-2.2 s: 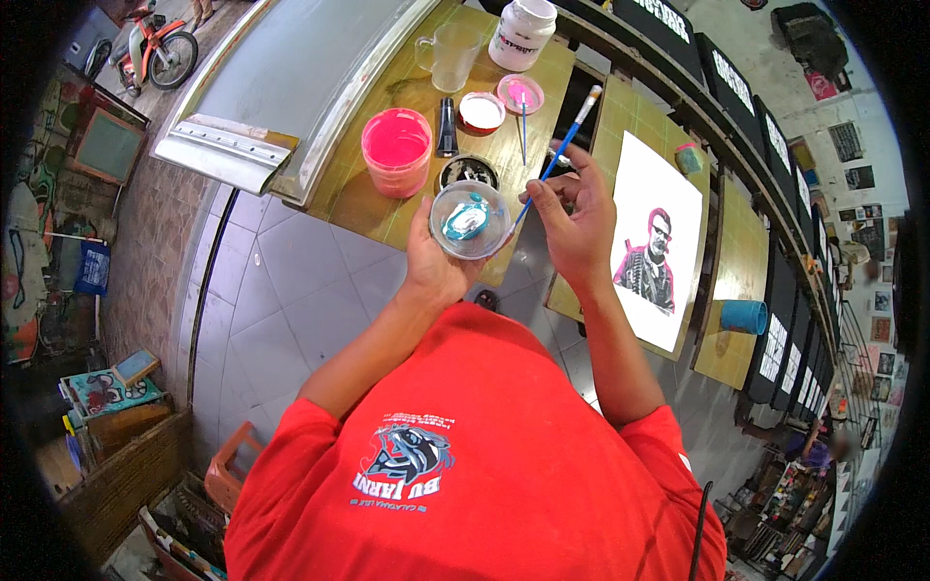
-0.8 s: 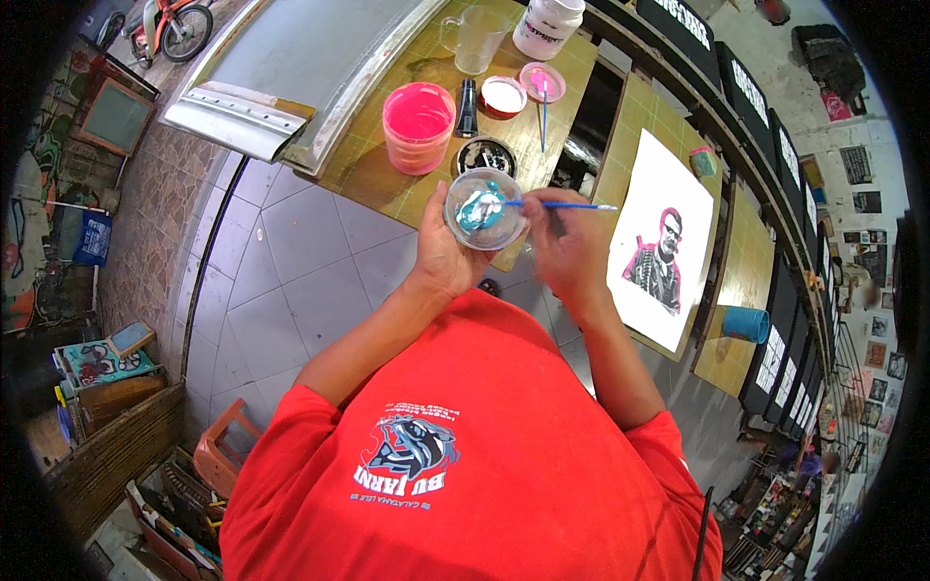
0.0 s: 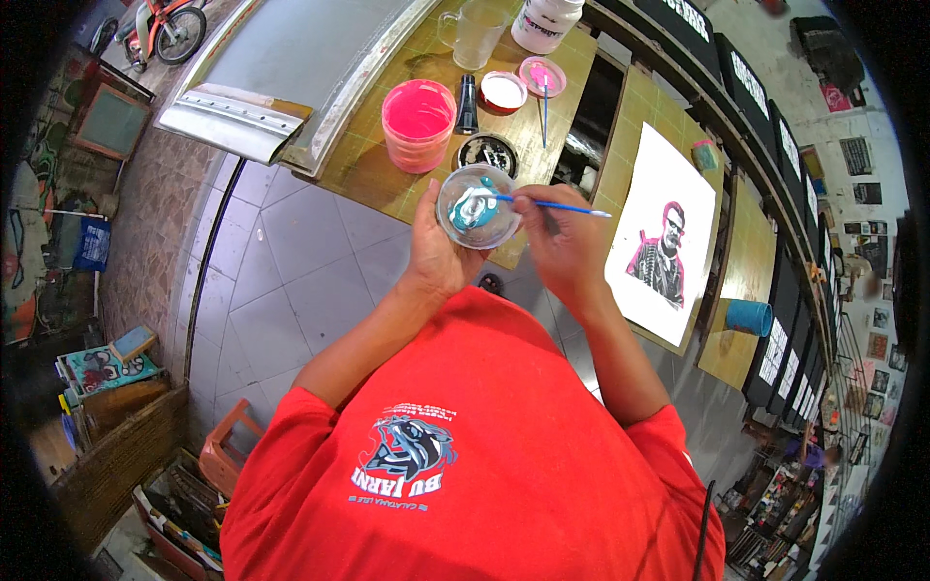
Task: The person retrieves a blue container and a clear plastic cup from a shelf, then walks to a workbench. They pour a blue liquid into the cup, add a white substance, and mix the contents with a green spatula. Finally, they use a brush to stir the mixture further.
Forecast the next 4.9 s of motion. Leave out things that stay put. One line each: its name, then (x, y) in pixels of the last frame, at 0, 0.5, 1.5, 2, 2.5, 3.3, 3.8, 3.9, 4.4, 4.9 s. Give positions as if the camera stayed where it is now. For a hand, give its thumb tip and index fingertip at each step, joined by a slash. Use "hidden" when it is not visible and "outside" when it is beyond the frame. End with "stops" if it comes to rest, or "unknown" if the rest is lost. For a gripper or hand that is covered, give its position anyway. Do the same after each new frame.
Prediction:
blue-handled paintbrush: (543, 203) (536, 208) (521, 221) (519, 232) (517, 230) (505, 239) (508, 234) (526, 232) (530, 233) (523, 243)
right hand: (513, 212)/(516, 204) (509, 215)/(512, 207) (494, 221)/(496, 211) (495, 237)/(494, 225) (491, 231)/(496, 217) (479, 241)/(482, 227) (481, 235)/(485, 224) (500, 232)/(504, 221) (506, 235)/(510, 222) (500, 244)/(504, 230)

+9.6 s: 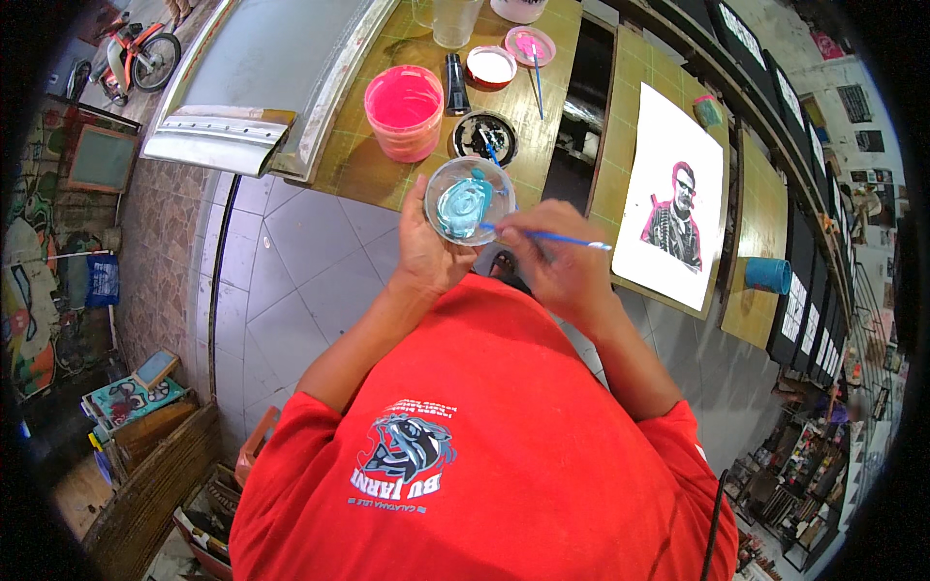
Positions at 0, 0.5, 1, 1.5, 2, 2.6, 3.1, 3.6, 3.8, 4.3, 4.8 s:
clear plastic cup of turquoise paint: (471, 200) (471, 200) (477, 202) (479, 206) (481, 206) (476, 206) (471, 203) (460, 201) (455, 198) (453, 197) (444, 196)
blue-handled paintbrush: (538, 235) (543, 219) (534, 225) (550, 210) (547, 220) (561, 192) (557, 204) (557, 192) (557, 189) (568, 188) (581, 205)
left hand: (422, 175)/(479, 164) (422, 174)/(478, 162) (428, 176)/(483, 167) (432, 179)/(485, 168) (433, 180)/(488, 167) (428, 177)/(483, 163) (423, 178)/(477, 163) (412, 178)/(465, 160) (405, 178)/(459, 159) stops
right hand: (509, 236)/(510, 224) (510, 226)/(512, 215) (509, 229)/(508, 215) (524, 216)/(528, 205) (521, 226)/(522, 219) (547, 190)/(538, 192) (543, 204)/(539, 198) (555, 189)/(544, 188) (558, 182)/(547, 186) (575, 189)/(562, 183) (580, 209)/(571, 200)

